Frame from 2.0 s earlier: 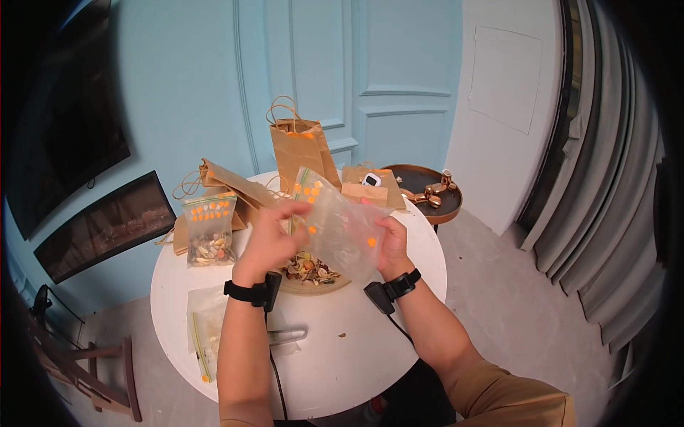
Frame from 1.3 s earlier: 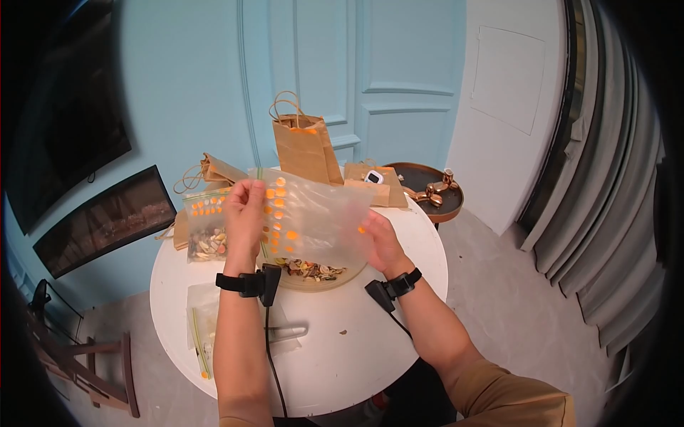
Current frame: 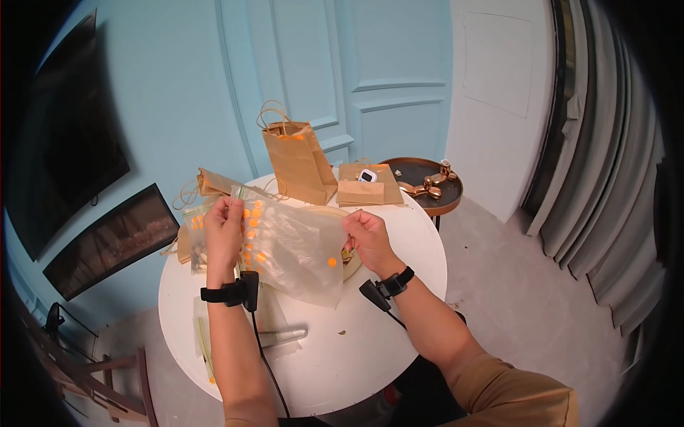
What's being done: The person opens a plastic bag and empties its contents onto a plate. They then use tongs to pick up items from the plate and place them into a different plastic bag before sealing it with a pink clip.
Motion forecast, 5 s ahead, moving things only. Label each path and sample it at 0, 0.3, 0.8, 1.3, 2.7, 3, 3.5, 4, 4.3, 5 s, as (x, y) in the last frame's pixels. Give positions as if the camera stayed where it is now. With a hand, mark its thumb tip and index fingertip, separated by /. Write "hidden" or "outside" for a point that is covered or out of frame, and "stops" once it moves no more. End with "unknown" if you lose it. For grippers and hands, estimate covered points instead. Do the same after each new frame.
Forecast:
empty clear zip bag with orange dots: (293, 248) (288, 245) (249, 218) (256, 224) (309, 242) (315, 245) (289, 280) (209, 337) (198, 344) (182, 346)
metal tongs: (278, 337) (278, 337) (278, 337) (278, 337) (278, 337) (278, 337) (278, 337) (271, 341) (267, 338) (256, 289)
left hand: (239, 198)/(242, 209) (231, 195)/(235, 204) (185, 197)/(192, 202) (191, 195)/(198, 200) (248, 204)/(248, 216) (249, 222)/(247, 239) (210, 266)/(213, 280) (163, 339)/(164, 341) (157, 351)/(158, 350) (142, 349)/(145, 342)
right hand: (344, 220)/(344, 225) (344, 218)/(342, 223) (317, 251)/(322, 259) (320, 266)/(330, 274) (341, 221)/(334, 226) (348, 212)/(337, 213) (332, 228)/(328, 246) (297, 348)/(294, 329) (293, 349)/(295, 333) (282, 293)/(291, 291)

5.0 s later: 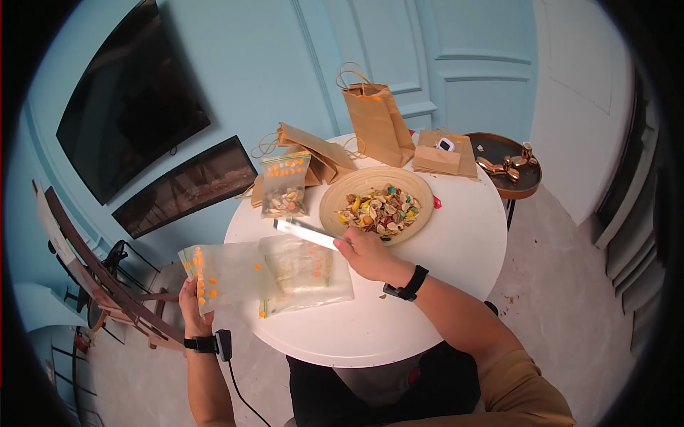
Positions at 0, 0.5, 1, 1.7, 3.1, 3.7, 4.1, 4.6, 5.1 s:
empty clear zip bag with orange dots: (230, 274) (296, 286) (305, 295) (257, 275) stops
clear zip bag with orange dots for potpourri: (285, 186) (285, 186) (285, 186) (285, 184) (285, 189) (245, 186) (305, 243) (372, 242) (358, 268)
metal tongs: (312, 235) (309, 243) (314, 278) (308, 288) (305, 291) (298, 287) (288, 287) stops
left hand: (196, 276)/(200, 271) (253, 281)/(252, 276) (272, 297)/(264, 290) (262, 188)/(256, 188) (271, 194)/(270, 198) (222, 204)/(225, 214) (273, 232)/(270, 239) (342, 228)/(340, 232) (344, 248)/(339, 250)
right hand: (336, 243)/(346, 243) (333, 252)/(344, 246) (334, 280)/(347, 268) (340, 296)/(338, 278) (344, 300)/(338, 298) (342, 304)/(323, 285) (372, 203)/(350, 213) (390, 202)/(374, 213) (359, 231)/(364, 247)

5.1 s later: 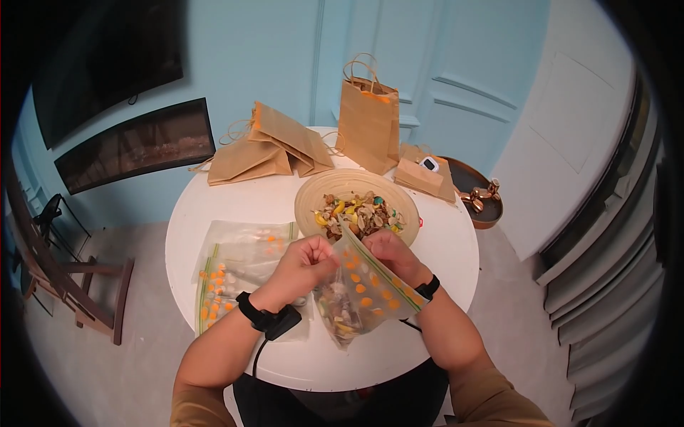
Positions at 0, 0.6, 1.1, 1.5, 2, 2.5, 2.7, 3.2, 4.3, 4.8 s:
clear zip bag with orange dots for potpourri: (361, 288) (346, 304) (347, 305) (346, 305) (356, 269) (379, 284) (379, 274) (370, 226) (400, 176) (392, 191)
left hand: (337, 260)/(333, 262) (342, 265)/(341, 281) (337, 263)/(337, 277) (338, 268)/(335, 282) (302, 259)/(293, 266) (385, 304)/(378, 290) (395, 272)/(369, 264) (347, 173)/(332, 182) (350, 184)/(351, 173) (349, 202)/(349, 187)
right hand: (372, 246)/(370, 264) (345, 265)/(350, 280) (344, 263)/(349, 279) (341, 276)/(349, 286) (400, 226)/(397, 235) (379, 235)/(377, 246) (397, 209)/(389, 226) (376, 221)/(359, 249) (441, 192)/(434, 172) (428, 194)/(429, 176)

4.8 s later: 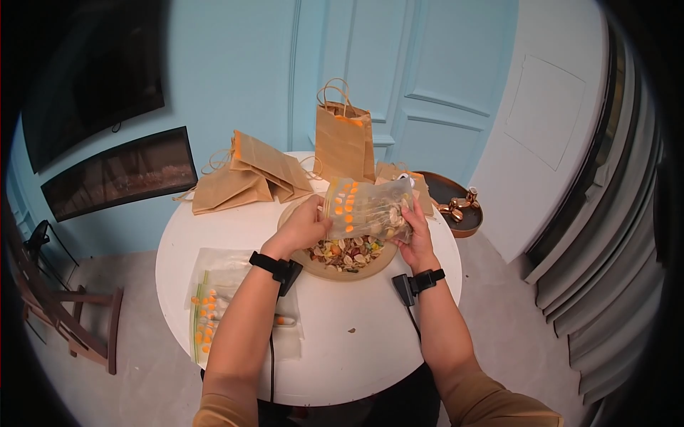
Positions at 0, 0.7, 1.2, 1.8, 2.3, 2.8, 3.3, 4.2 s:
right hand: (403, 209)/(404, 192) (415, 207)/(408, 190) (419, 205)/(414, 187) (423, 204)/(416, 185) (426, 207)/(414, 185) (420, 208)/(411, 185) (424, 205)/(411, 185) (417, 211)/(407, 186)

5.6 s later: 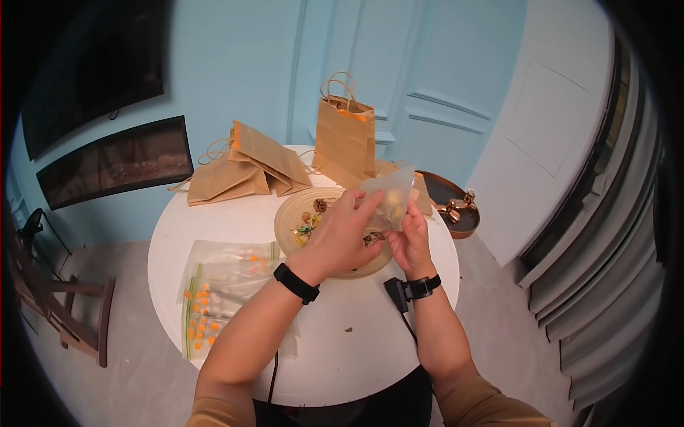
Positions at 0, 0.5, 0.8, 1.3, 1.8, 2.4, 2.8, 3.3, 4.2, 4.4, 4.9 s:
clear zip bag with orange dots for potpourri: (385, 199) (378, 195) (363, 194) (358, 199) (365, 197) (366, 197) (366, 197) (364, 197) (362, 192) stops
left hand: (383, 230)/(383, 194) (360, 199)/(361, 193) (337, 178)/(341, 180) (334, 180)/(337, 180) (333, 195)/(331, 184) (339, 175)/(333, 184) (339, 171)/(334, 177) (338, 169)/(334, 171) (336, 167)/(328, 177) (336, 165)/(330, 172) (341, 191)/(324, 178)
right hand: (408, 215)/(395, 189) (413, 221)/(386, 194) (400, 210)/(396, 194) (383, 213)/(383, 210) (388, 213)/(386, 213) (390, 214)/(386, 215) (392, 213)/(387, 214) (394, 215)/(390, 214) (392, 218)/(390, 210) stops

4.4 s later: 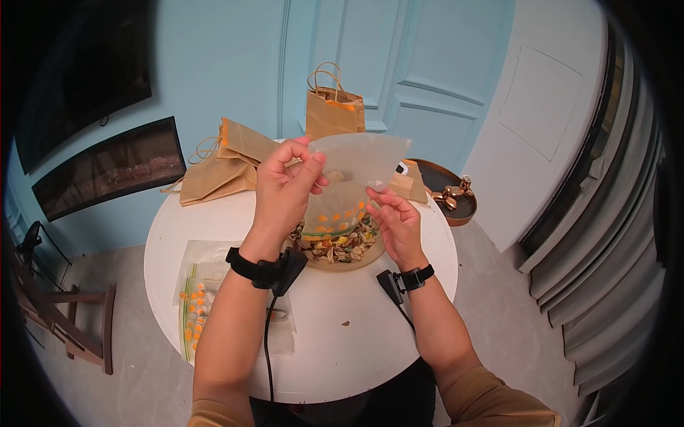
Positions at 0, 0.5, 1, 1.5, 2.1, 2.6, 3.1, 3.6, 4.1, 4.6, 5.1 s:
clear zip bag with orange dots for potpourri: (351, 181) (350, 179) (356, 172) (356, 169) (363, 158) (386, 179) (363, 205) (345, 219) (348, 224) (370, 220) (337, 163)
left hand: (321, 156)/(316, 163) (330, 182)/(312, 170) (325, 188)/(316, 179) (322, 179)/(316, 170) (324, 178)/(317, 160) (326, 184)/(328, 181) (323, 187)/(321, 184) (323, 170)/(322, 166) (326, 186)/(325, 180) (346, 222)/(363, 178) (318, 162)/(314, 172)
right hand: (382, 209)/(379, 198) (385, 207)/(380, 196) (394, 204)/(388, 188) (391, 208)/(383, 185) (407, 206)/(393, 184) (432, 196)/(406, 183) (392, 207)/(393, 201) (390, 206)/(386, 209) (402, 196)/(391, 192) (393, 197)/(383, 197) (387, 197)/(375, 195)

